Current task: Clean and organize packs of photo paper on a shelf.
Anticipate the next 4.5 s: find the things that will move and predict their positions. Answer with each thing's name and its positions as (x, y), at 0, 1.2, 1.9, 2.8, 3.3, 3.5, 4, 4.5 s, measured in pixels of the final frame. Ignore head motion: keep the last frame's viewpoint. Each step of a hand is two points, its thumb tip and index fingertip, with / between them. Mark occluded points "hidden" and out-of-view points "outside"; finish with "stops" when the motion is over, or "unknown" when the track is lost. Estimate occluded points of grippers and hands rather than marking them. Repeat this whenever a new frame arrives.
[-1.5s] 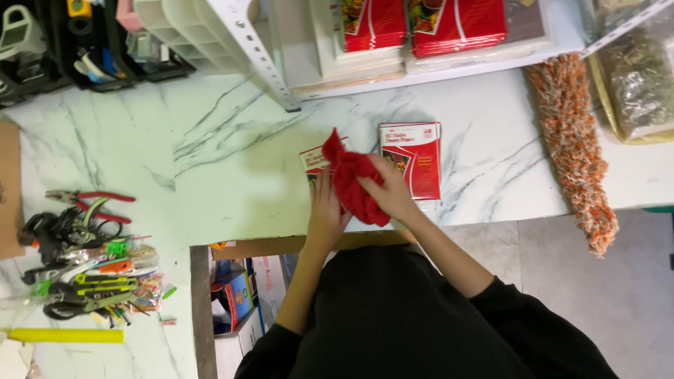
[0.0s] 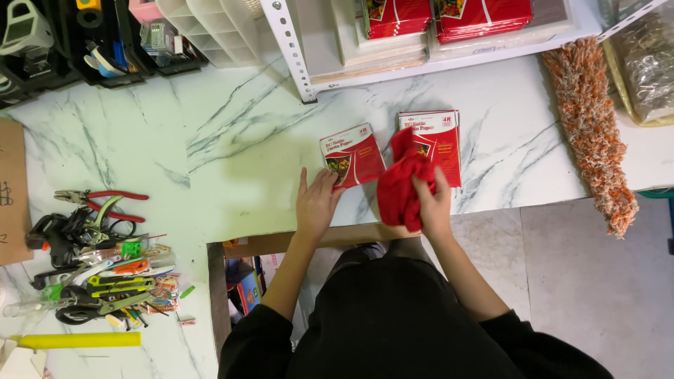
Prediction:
red cloth: (403, 185) (338, 161) stops
single red photo paper pack: (353, 156) (394, 172) (418, 144) hidden hidden hidden hidden hidden
stack of red photo paper packs: (432, 148) (432, 148) (426, 141) (499, 113) (513, 111) (510, 113) (516, 114) (494, 131)
left hand: (345, 191)/(334, 175) (358, 202)/(367, 187) (409, 143)/(404, 136) (478, 141)/(457, 105) (469, 120)/(456, 95) (474, 120)/(460, 95) (478, 115)/(455, 89) (467, 148)/(463, 118)
right hand: (412, 179)/(413, 167) (424, 152)/(407, 150) (434, 138)/(459, 121) (491, 139)/(517, 95) (526, 120)/(525, 92) (521, 117)/(514, 102) (532, 111)/(517, 95) (497, 143)/(506, 112)

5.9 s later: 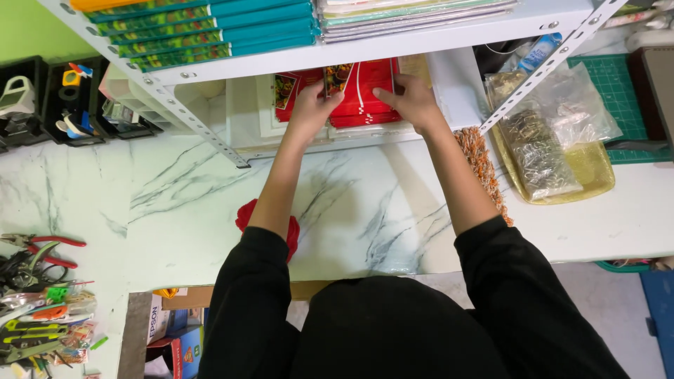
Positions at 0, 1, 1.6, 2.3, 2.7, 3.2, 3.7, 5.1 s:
red cloth: (268, 227) (268, 227) (268, 227) (268, 227) (268, 227) (268, 227) (268, 227) (217, 286)
stack of red photo paper packs: (361, 86) (349, 79) stops
orange and white fluffy duster: (482, 174) (482, 174) (477, 190) (475, 109) (477, 82) (478, 105) (461, 192) (358, 221)
left hand: (342, 94)/(340, 85) (371, 124)/(368, 101) (454, 227)/(486, 216) (459, 204)/(469, 186) (450, 203)/(457, 186) (446, 206)/(452, 193) (445, 215)/(450, 203) (176, 298)/(177, 294)
right hand: (376, 93)/(383, 91) (401, 131)/(410, 100) (480, 259)/(503, 238) (484, 176)/(487, 155) (469, 140)/(476, 117) (462, 180)/(474, 159) (512, 254)/(504, 235) (219, 300)/(196, 272)

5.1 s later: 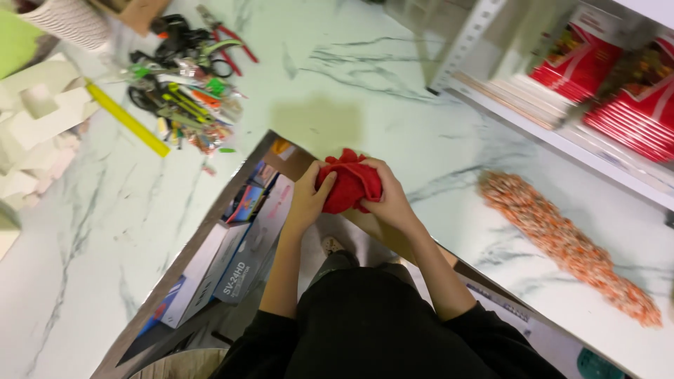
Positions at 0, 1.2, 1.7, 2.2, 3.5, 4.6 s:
red cloth: (349, 181) (161, 191) (149, 173) (177, 179) (148, 156) (175, 120)
left hand: (331, 172)/(331, 168) (185, 218)/(132, 208) (179, 208)/(140, 195) (193, 201)/(175, 201) (159, 194)/(151, 181) (142, 221)/(137, 211)
right hand: (361, 201)/(362, 164) (194, 181)/(181, 187) (190, 180)/(168, 139) (211, 207)/(171, 184) (179, 204)/(139, 182) (153, 211)/(117, 193)

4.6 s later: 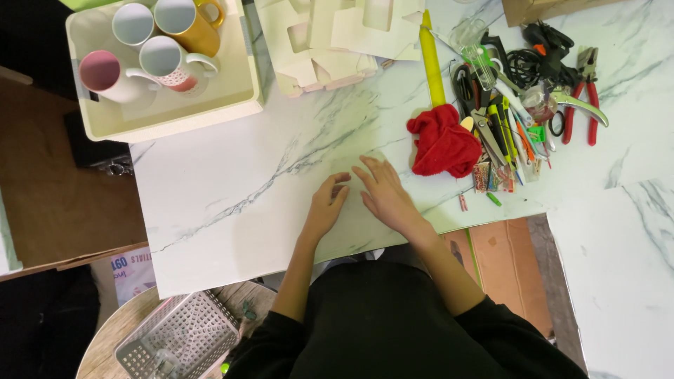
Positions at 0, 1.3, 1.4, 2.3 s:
red cloth: (443, 142) (385, 212) (381, 214) (369, 362)
left hand: (345, 189)/(345, 175) (332, 216)/(333, 195) (314, 220)/(322, 207) (372, 369)/(316, 359)
right hand: (363, 195)/(356, 166) (435, 202)/(423, 191) (443, 195)/(431, 190) (381, 334)/(371, 336)

